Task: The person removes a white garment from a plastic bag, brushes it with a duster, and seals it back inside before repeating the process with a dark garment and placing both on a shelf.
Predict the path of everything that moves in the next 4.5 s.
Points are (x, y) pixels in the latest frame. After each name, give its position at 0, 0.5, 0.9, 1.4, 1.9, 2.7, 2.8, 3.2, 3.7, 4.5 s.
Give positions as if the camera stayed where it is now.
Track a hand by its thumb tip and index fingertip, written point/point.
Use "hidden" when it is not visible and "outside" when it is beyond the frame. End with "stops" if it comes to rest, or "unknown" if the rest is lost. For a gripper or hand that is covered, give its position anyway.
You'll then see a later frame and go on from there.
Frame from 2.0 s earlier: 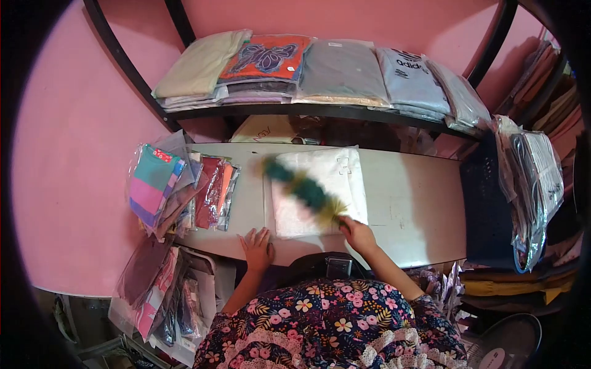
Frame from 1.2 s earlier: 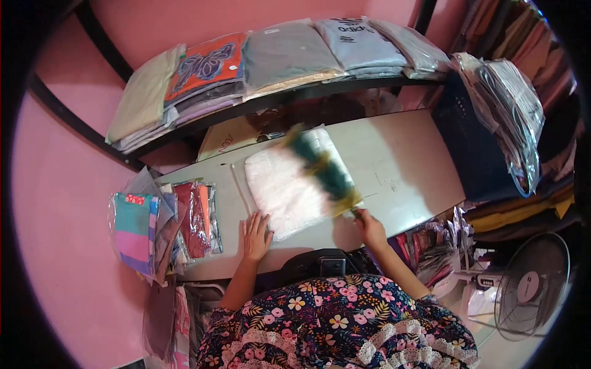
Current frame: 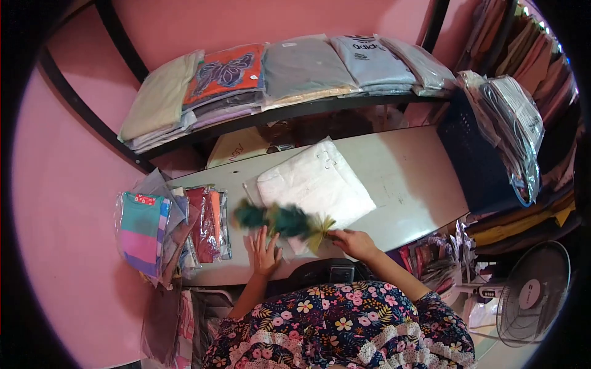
green and yellow feather duster: (288, 221) (316, 172) (322, 212) (332, 205) (311, 194) (392, 168) (402, 167) (410, 166) (412, 167) (411, 173)
white garment in plastic bag: (313, 192) (313, 192) (313, 192) (313, 192) (313, 192) (313, 192) (320, 190) (313, 190) (312, 190) (326, 190)
left hand: (279, 249)/(276, 235) (285, 250)/(284, 236) (286, 250)/(284, 236) (285, 250)/(283, 235) (286, 250)/(284, 237) (300, 256)/(298, 248) (293, 253)/(292, 249) (267, 241)/(265, 235) (310, 241)/(298, 239) (306, 210)/(282, 196)
right hand: (336, 240)/(332, 230) (345, 214)/(345, 204) (362, 251)/(359, 240) (368, 248)/(369, 238) (351, 233)/(351, 222) (403, 208)/(407, 199) (411, 207)/(415, 199) (418, 194)/(420, 183) (345, 162)/(341, 158) (422, 214)/(430, 203)

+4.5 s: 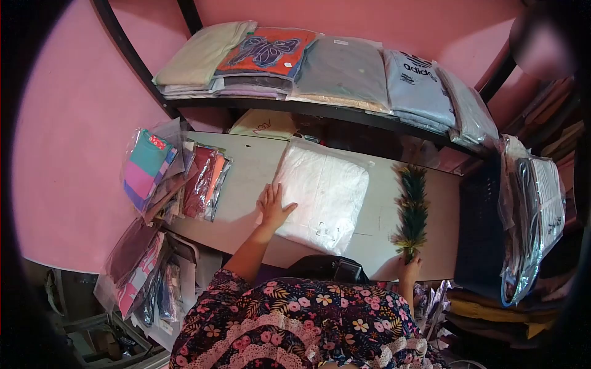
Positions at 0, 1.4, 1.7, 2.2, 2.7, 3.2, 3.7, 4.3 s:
green and yellow feather duster: (412, 214) (321, 164) (319, 164) (380, 198) (353, 217) (287, 232) (317, 205) (403, 210)
left hand: (295, 206)/(278, 184) (257, 222)/(260, 210) (257, 222)/(260, 210) (257, 222)/(260, 210) (259, 225)/(261, 210) (256, 232)/(255, 217) (254, 221)/(253, 208) (268, 217)/(266, 208)
right hand: (404, 258)/(416, 251) (331, 211)/(334, 199) (333, 209)/(337, 197) (363, 244)/(371, 235) (343, 272)/(352, 261) (322, 276)/(324, 262) (337, 257)/(342, 245) (342, 226)/(353, 221)

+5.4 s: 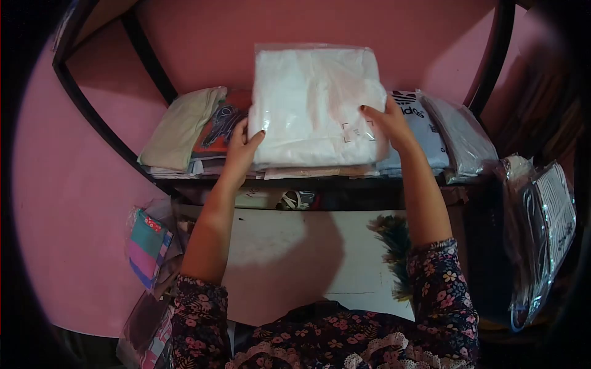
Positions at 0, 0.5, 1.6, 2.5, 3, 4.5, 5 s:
green and yellow feather duster: (399, 258) (399, 258) (399, 258) (399, 258) (399, 258) (408, 257) (346, 259)
white garment in plastic bag: (318, 106) (319, 122) stops
dark garment in plastic bag: (143, 323) (143, 323) (143, 323) (143, 323) (145, 323) (310, 270) (299, 267)
left hand: (262, 139)/(251, 124) (272, 157)/(271, 143) (265, 335)/(257, 320) (118, 361)/(116, 361) (123, 344)/(130, 343) (246, 270)/(243, 262) (270, 278)/(261, 270)
right hand: (363, 113)/(367, 94) (351, 133)/(372, 111) (323, 280)/(315, 267) (313, 282)/(310, 271) (314, 282)/(310, 271) (411, 298)/(416, 293) (365, 306)/(369, 297)

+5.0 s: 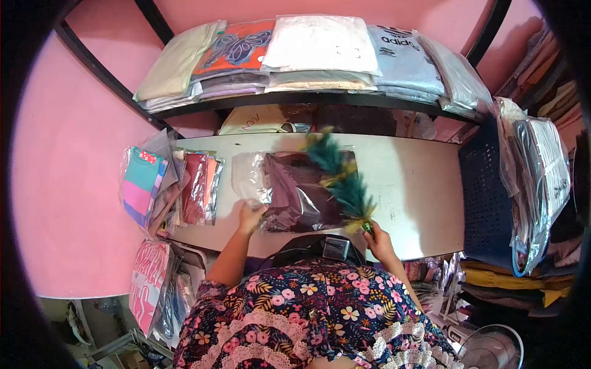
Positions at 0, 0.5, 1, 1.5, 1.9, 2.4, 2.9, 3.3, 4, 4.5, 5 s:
green and yellow feather duster: (344, 184) (298, 211) (291, 176) (276, 188) (265, 193) (337, 169) (373, 164) (348, 167) (324, 195) (295, 191) (281, 172)
left hand: (267, 205)/(258, 198) (237, 209)/(233, 204) (218, 213)/(213, 206) (263, 226)/(259, 206) (262, 225)/(259, 206) (261, 224)/(259, 206) stops
right hand: (367, 232)/(370, 223) (341, 237)/(344, 228) (317, 217)/(322, 211) (315, 212)/(321, 204) (308, 210)/(316, 204) (367, 209)/(374, 207) (381, 208)/(387, 204) (369, 221)/(374, 218) (357, 241)/(362, 235) (336, 221)/(343, 218) (313, 201)/(322, 198)

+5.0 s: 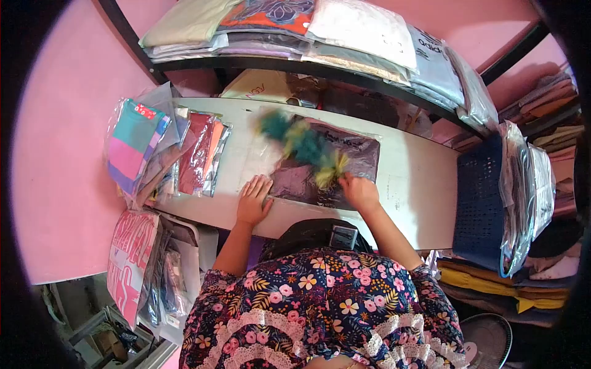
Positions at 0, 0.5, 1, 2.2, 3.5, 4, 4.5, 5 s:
green and yellow feather duster: (307, 148) (342, 143) (342, 168) (416, 175) (338, 171) (287, 205) (321, 150) (308, 145)
left hand: (271, 200)/(270, 180) (271, 200)/(271, 180) (272, 199)/(271, 180) (282, 153)/(277, 150) (262, 196)/(250, 183) (242, 194)/(233, 183) (283, 208)/(285, 191) (283, 208)/(285, 191)
right hand: (339, 182)/(347, 181) (362, 183)/(367, 184) (379, 211)/(383, 211) (369, 154)/(374, 154) (369, 221)/(369, 211) (343, 222)/(339, 210) (349, 196)/(351, 182) (336, 186)/(338, 172)

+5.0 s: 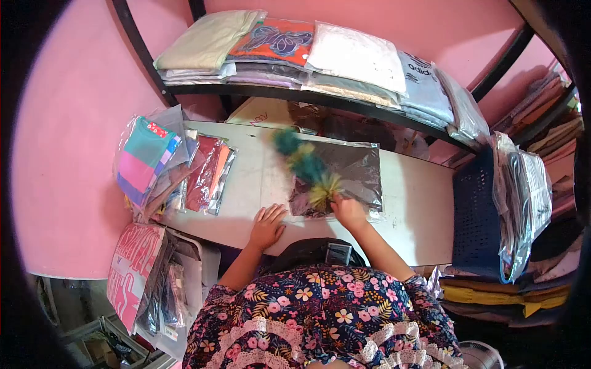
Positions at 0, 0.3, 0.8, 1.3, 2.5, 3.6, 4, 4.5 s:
green and yellow feather duster: (307, 168) (367, 164) (394, 174) (347, 196) (411, 201) stops
dark garment in plastic bag: (325, 178) (325, 178) (325, 178) (325, 178) (329, 178) (339, 185) stops
left hand: (284, 227)/(286, 212) (284, 228)/(286, 211) (285, 227)/(287, 211) (285, 227)/(288, 212) (291, 236)/(294, 230) (283, 214)/(295, 212) (298, 208)/(300, 205) (301, 200)/(309, 195)
right hand: (334, 206)/(336, 193) (375, 199)/(379, 195) (401, 212)/(404, 207) (378, 237)/(381, 228) (379, 196)/(389, 183) (353, 246)/(351, 236) (362, 239)/(362, 231) (348, 237)/(348, 223)

